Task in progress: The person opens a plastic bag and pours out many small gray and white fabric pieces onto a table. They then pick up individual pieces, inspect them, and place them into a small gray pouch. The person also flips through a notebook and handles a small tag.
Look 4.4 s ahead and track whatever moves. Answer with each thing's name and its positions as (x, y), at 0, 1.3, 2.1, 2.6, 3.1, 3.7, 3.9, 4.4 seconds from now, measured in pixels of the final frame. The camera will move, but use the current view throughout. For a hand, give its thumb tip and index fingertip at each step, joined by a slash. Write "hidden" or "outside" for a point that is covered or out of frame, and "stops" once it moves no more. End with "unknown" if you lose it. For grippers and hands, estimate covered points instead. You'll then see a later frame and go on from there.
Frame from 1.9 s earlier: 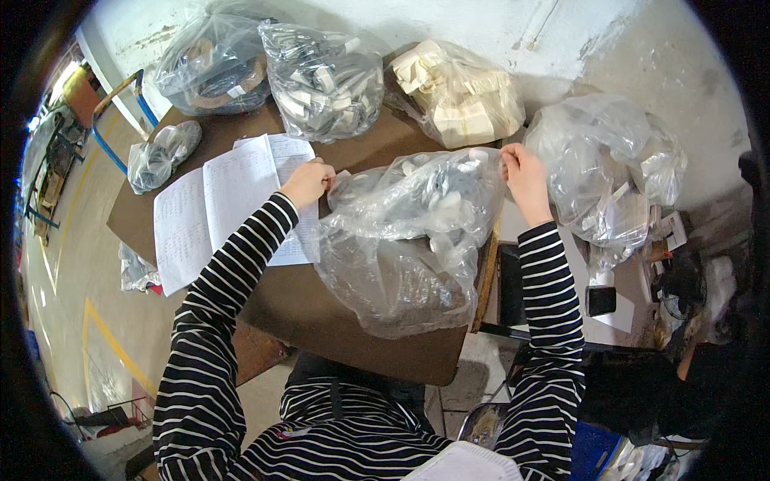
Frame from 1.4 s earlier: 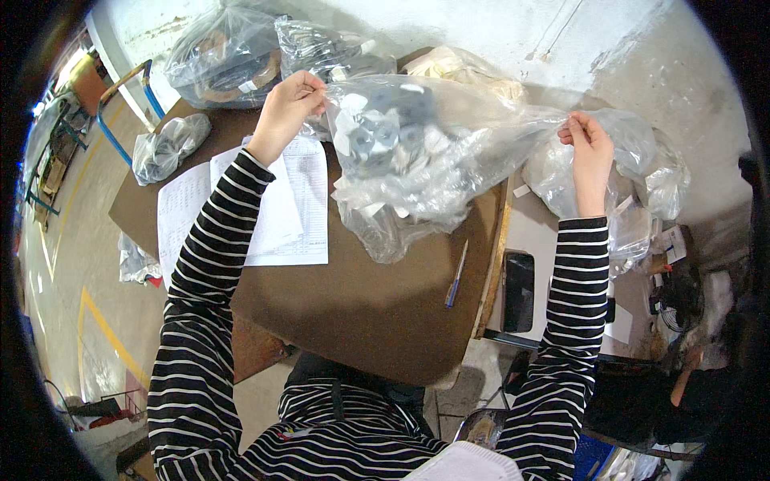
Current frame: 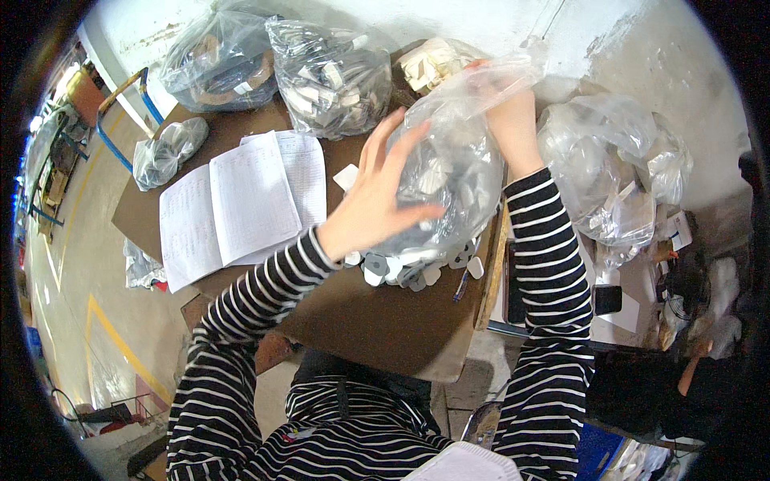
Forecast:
large clear plastic bag: (443, 168) (511, 145) (439, 185) (456, 243) (451, 210) (366, 212) (338, 225) (259, 173)
left hand: (437, 208)/(424, 126) (395, 163)/(333, 108) (465, 140)/(449, 103) (404, 204)/(413, 214) (329, 169)/(356, 157) (270, 152)/(270, 126) (250, 173)/(249, 138) (200, 191)/(195, 171)
right hand: (475, 78)/(468, 71) (626, 91)/(635, 68) (436, 205)/(477, 133) (577, 177)/(562, 150) (569, 183)/(556, 177) (500, 159)/(516, 114) (337, 276)/(304, 245) (323, 201)/(282, 200)

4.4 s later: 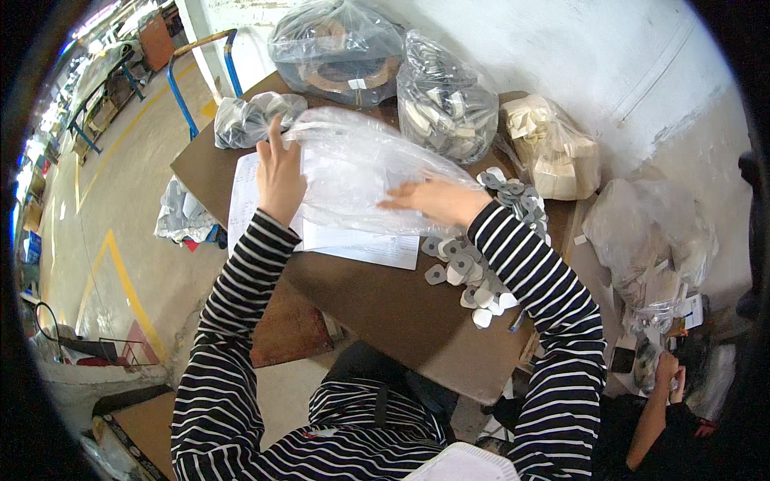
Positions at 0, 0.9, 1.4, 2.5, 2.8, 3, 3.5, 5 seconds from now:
large clear plastic bag: (367, 171) (388, 180) (418, 169) (382, 173) (374, 171) (374, 170) (378, 172) (389, 172)
pile of gray and white fabric pieces: (487, 247) (487, 247) (507, 250) (488, 247) stops
left hand: (297, 167)/(298, 146) (371, 218)/(388, 189) (391, 235)/(416, 216) (380, 246)/(375, 198) (370, 249)/(373, 212) (365, 236)/(372, 215) (405, 246)/(407, 226) (374, 247)/(379, 231)
right hand: (419, 216)/(381, 204) (488, 171)/(470, 170) (480, 260)/(496, 235) (525, 241)/(528, 221) (524, 242)/(528, 221) (518, 263)/(526, 234) (536, 313)/(544, 298) (544, 230)/(553, 218)

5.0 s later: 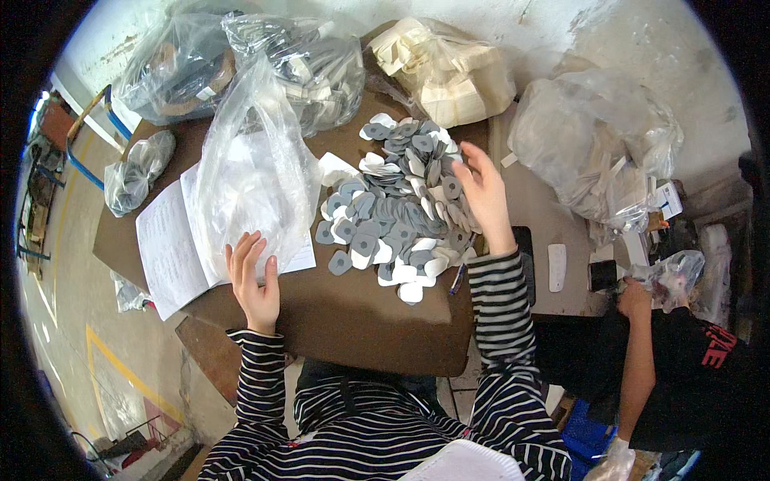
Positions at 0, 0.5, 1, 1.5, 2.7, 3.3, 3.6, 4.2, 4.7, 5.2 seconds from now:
pile of gray and white fabric pieces: (401, 204) (398, 205) (389, 215) (390, 220) (386, 228) (413, 227) (427, 223) (417, 220) (420, 218) (401, 220)
left hand: (270, 257)/(265, 240) (274, 254)/(268, 234) (271, 254)/(270, 240) (274, 246)/(269, 227) (269, 246)/(265, 229) (265, 249)/(261, 230) (271, 249)/(266, 229) (261, 251)/(251, 226) (343, 277)/(344, 249) (310, 277)/(306, 264)
right hand: (455, 164)/(464, 147) (428, 145)/(423, 138) (382, 130)/(375, 124) (367, 157)/(354, 152) (370, 169)/(368, 149) (382, 207)/(378, 170) (402, 266)/(401, 225) (369, 298)/(364, 261) (370, 299)/(367, 273) (420, 293)/(431, 288)

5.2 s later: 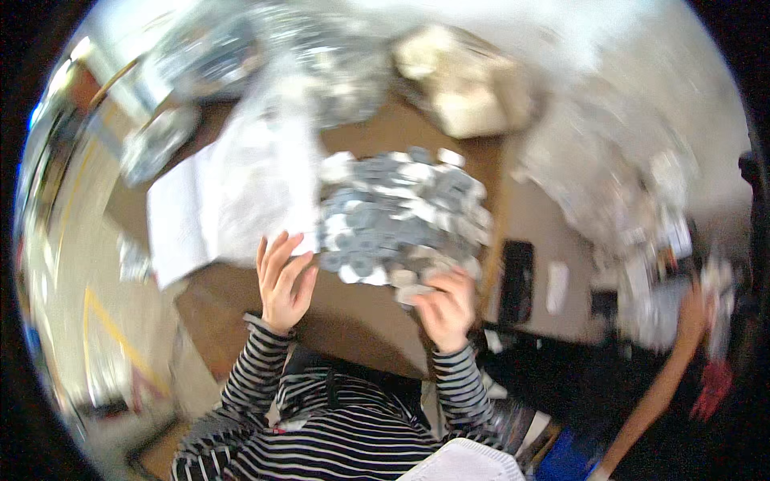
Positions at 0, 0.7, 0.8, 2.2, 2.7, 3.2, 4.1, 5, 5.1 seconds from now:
large clear plastic bag: (265, 168) (258, 162) (263, 161) (311, 143) (311, 143) (311, 143) (311, 143) (348, 142) (352, 138)
left hand: (309, 266)/(307, 252) (216, 247)/(175, 241) (217, 245)/(176, 236) (246, 230)/(236, 212) (197, 242)/(153, 261) (218, 237)/(181, 225) (293, 181)/(274, 159) (320, 182)/(297, 146) (327, 195)/(319, 159)
right hand: (416, 296)/(428, 292) (272, 241)/(236, 221) (280, 232)/(246, 214) (402, 224)/(414, 187) (485, 457)/outside (276, 273)/(261, 245) (302, 241)/(300, 202) (338, 217)/(356, 182) (338, 218)/(353, 184)

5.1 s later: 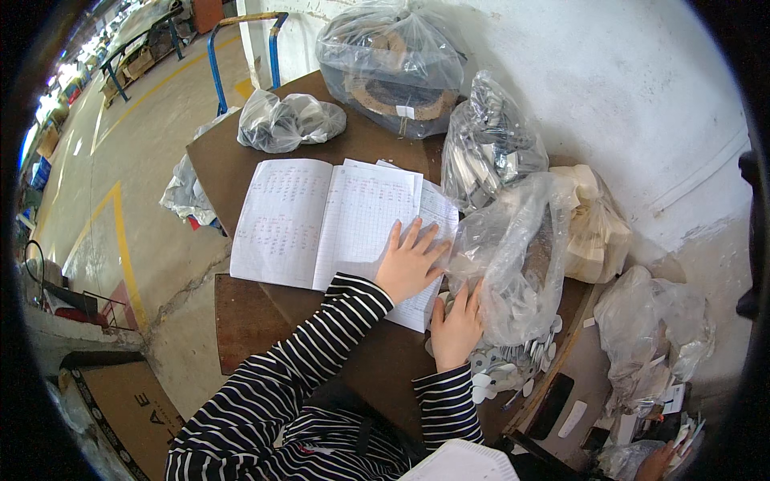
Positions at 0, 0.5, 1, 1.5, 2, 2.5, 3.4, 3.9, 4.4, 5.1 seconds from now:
right hand: (442, 299)/(470, 278) (438, 300)/(465, 279) (438, 300)/(465, 278) (438, 298)/(464, 277) (438, 300)/(464, 277) (436, 300)/(462, 277) (437, 299)/(463, 277) (436, 299)/(460, 279) (423, 289)/(448, 272) (422, 282)/(444, 265)

